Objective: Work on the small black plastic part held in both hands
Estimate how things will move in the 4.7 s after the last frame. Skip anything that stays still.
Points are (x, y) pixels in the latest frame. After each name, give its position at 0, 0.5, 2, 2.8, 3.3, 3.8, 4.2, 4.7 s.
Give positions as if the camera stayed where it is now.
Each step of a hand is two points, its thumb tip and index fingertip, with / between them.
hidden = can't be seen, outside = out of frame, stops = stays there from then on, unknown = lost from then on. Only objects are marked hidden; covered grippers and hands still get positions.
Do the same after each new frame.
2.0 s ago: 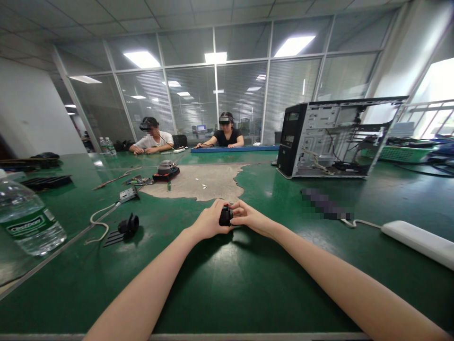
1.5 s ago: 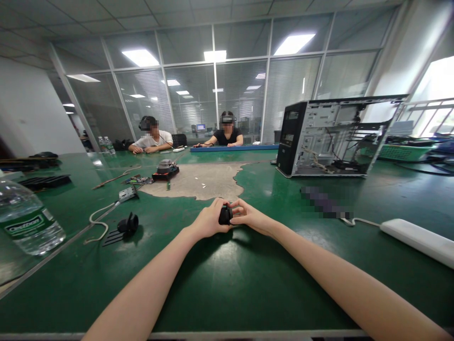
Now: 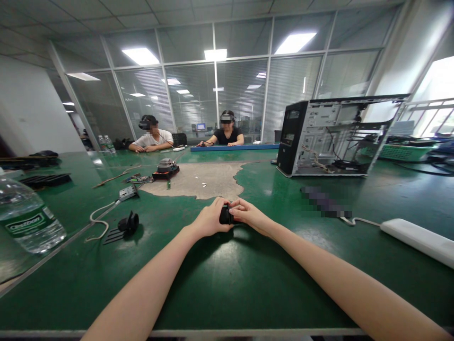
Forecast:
right hand: (231, 211)/(232, 209) (232, 210)/(233, 210) (235, 209)/(236, 207) (230, 212)/(231, 210) (232, 212)/(233, 210) (231, 220)/(233, 211) (231, 212)/(232, 210) (231, 213)/(231, 210)

